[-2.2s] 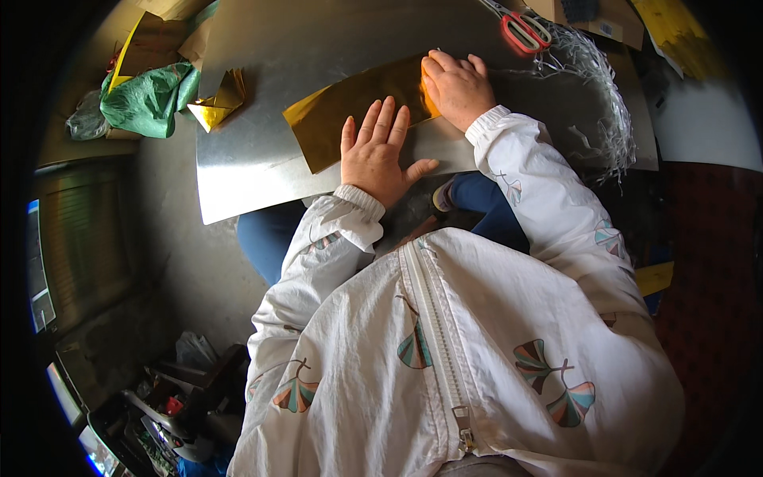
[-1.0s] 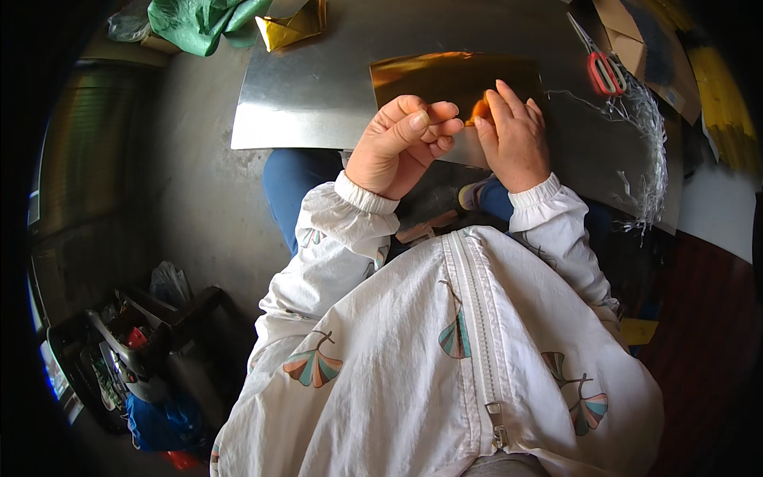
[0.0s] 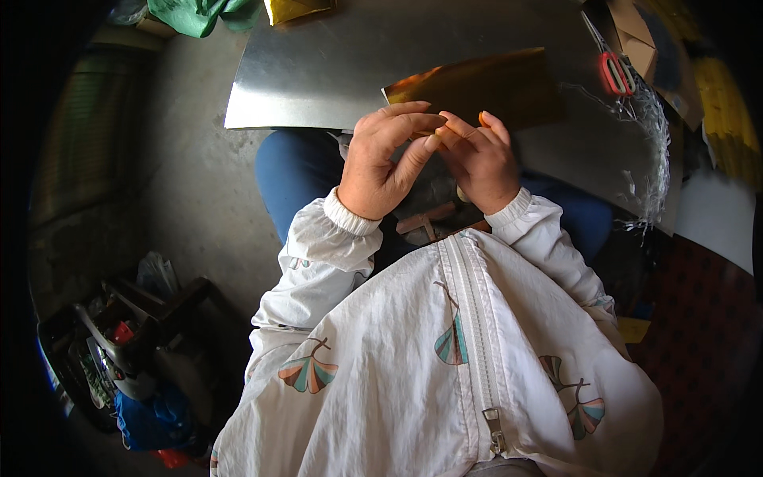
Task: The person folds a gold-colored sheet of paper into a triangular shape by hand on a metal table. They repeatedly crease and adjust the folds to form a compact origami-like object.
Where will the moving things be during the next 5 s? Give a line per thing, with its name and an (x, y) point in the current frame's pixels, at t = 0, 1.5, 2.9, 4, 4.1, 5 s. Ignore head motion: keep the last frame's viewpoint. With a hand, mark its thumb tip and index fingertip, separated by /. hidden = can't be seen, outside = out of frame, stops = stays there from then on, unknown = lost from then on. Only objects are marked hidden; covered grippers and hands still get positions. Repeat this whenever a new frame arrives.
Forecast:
gold foil paper sheet: (477, 91) (464, 81) (473, 83) (474, 85) (474, 85) (490, 88)
left hand: (437, 142)/(435, 121) (387, 108)/(388, 77) (456, 154)/(423, 105) (460, 156)/(423, 106) (461, 157)/(423, 106) (440, 161)/(430, 96)
right hand: (442, 150)/(440, 134) (462, 88)/(473, 95) (464, 87)/(474, 94) (463, 87)/(474, 92) (463, 87)/(474, 92) (458, 158)/(466, 117)

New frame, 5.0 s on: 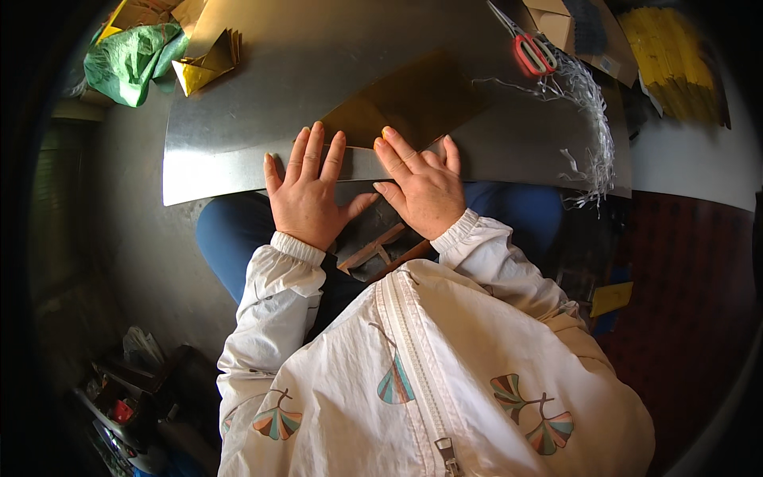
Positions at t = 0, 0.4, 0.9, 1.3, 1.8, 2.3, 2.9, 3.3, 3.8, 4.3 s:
gold foil paper sheet: (399, 107) (398, 147) (385, 150) (387, 124) (390, 116) (381, 112) (383, 111) stops
left hand: (366, 193)/(341, 132) (325, 187)/(333, 131) (339, 104)/(355, 66) (403, 78)/(443, 46) (326, 168)/(329, 137) (329, 188)/(316, 150) (399, 215)/(363, 155) stops
right hand: (383, 185)/(382, 143) (445, 184)/(448, 137) (444, 195)/(426, 178) (416, 171)/(410, 166) (379, 127)/(388, 130) (379, 107)/(390, 111) stops

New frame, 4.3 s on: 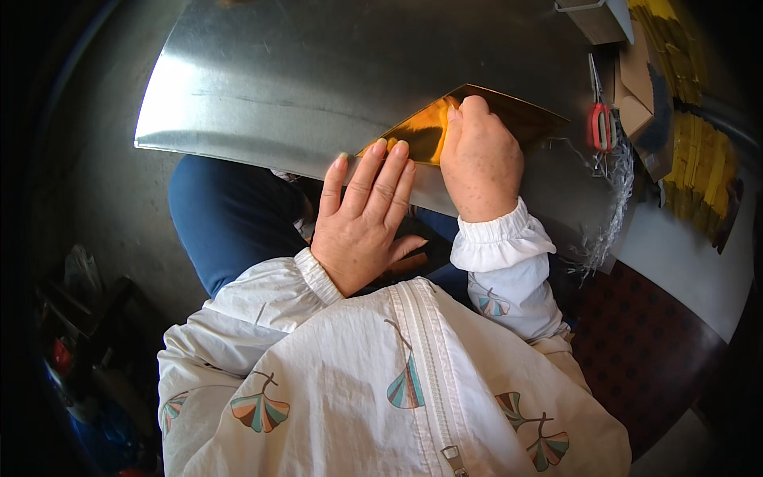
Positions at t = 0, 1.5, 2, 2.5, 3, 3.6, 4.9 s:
gold foil paper sheet: (457, 124) (467, 122) (433, 167) (480, 188) (441, 154) (444, 150) (444, 141)
right hand: (452, 111)/(463, 120) (454, 196)/(489, 153) (473, 217)/(492, 162) (528, 199)/(520, 190) (484, 165)/(493, 151) (491, 188)/(490, 168) (491, 136)/(491, 141)

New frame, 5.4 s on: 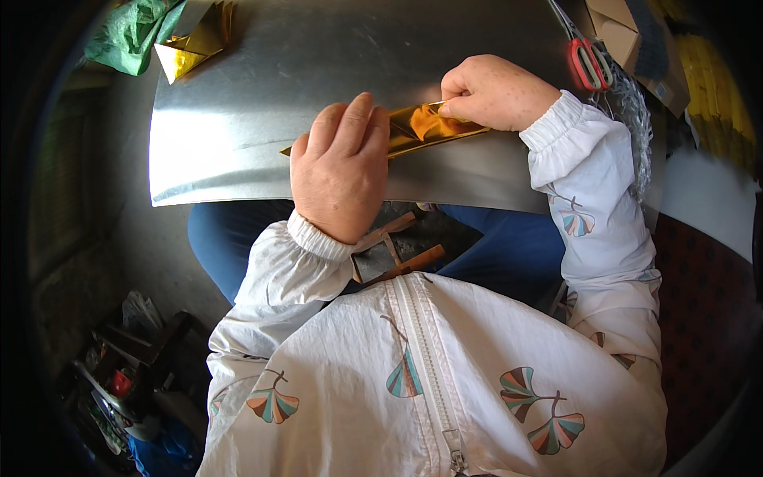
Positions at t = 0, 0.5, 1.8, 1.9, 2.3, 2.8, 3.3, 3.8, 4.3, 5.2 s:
left hand: (385, 139)/(380, 117) (440, 207)/(411, 124) (438, 216)/(419, 134) (434, 214)/(417, 136) (429, 218)/(415, 133) (422, 221)/(418, 130) (412, 195)/(414, 125) (415, 201)/(415, 121) (338, 223)/(321, 160) (373, 211)/(381, 177)
right hand: (451, 110)/(459, 116) (444, 105)/(462, 109) (439, 103)/(471, 110) (439, 103)/(470, 110) (439, 102)/(469, 112) (443, 98)/(491, 99) (388, 204)/(412, 132) (472, 157)/(519, 108) (402, 184)/(426, 118) (403, 190)/(393, 175)

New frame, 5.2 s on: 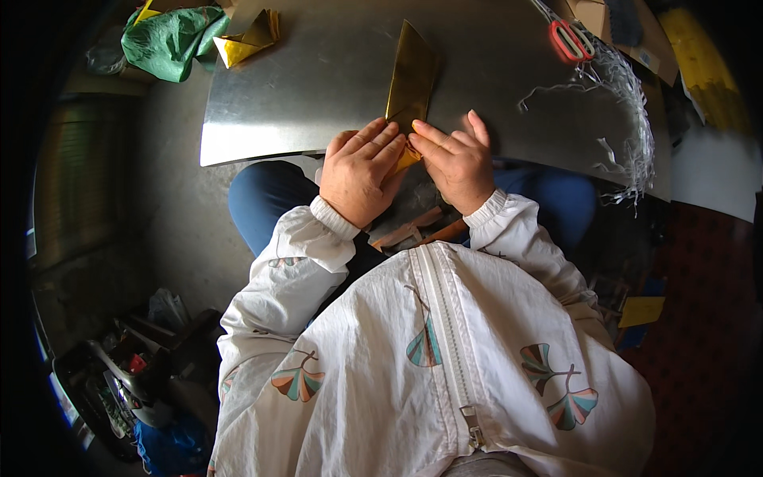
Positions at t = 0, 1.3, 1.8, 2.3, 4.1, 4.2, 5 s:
gold foil paper sheet: (408, 101) (404, 93) (400, 85) (402, 88) (395, 86) (395, 86) (391, 96)
left hand: (397, 168)/(402, 136) (398, 87)/(382, 58) (387, 101)/(373, 62) (385, 132)/(392, 105) (425, 178)/(417, 137) (420, 177)/(417, 137) (394, 147)/(392, 147)
right hand: (422, 154)/(412, 137) (414, 153)/(412, 138) (414, 136)/(417, 131) (415, 124)/(424, 132) (419, 115)/(431, 129) stops

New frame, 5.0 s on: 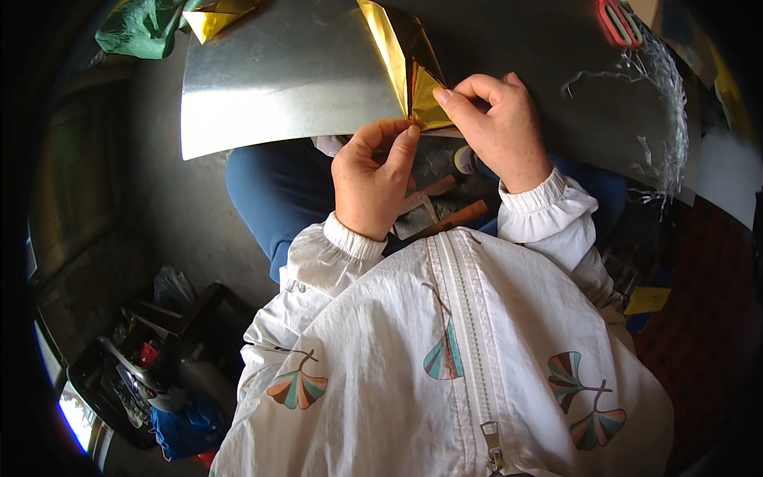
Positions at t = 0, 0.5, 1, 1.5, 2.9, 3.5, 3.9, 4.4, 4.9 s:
gold foil paper sheet: (409, 67) (404, 75) (402, 82) (395, 79) (395, 83) (396, 75) (398, 70) (399, 69) (381, 68)
left hand: (412, 131)/(408, 128) (421, 132)/(418, 131) (421, 141)/(420, 147) (421, 147)/(416, 151) (415, 160)/(430, 130) (412, 155)/(422, 124) (411, 160)/(426, 126) (417, 174)/(428, 120) (415, 167)/(427, 115)
right hand: (439, 94)/(455, 110) (445, 104)/(454, 115) (442, 109)/(457, 119) (436, 108)/(451, 118) (472, 132)/(481, 113) (464, 118)/(475, 117) (463, 108)/(475, 113) (463, 112)/(475, 110) (459, 113)/(471, 108)

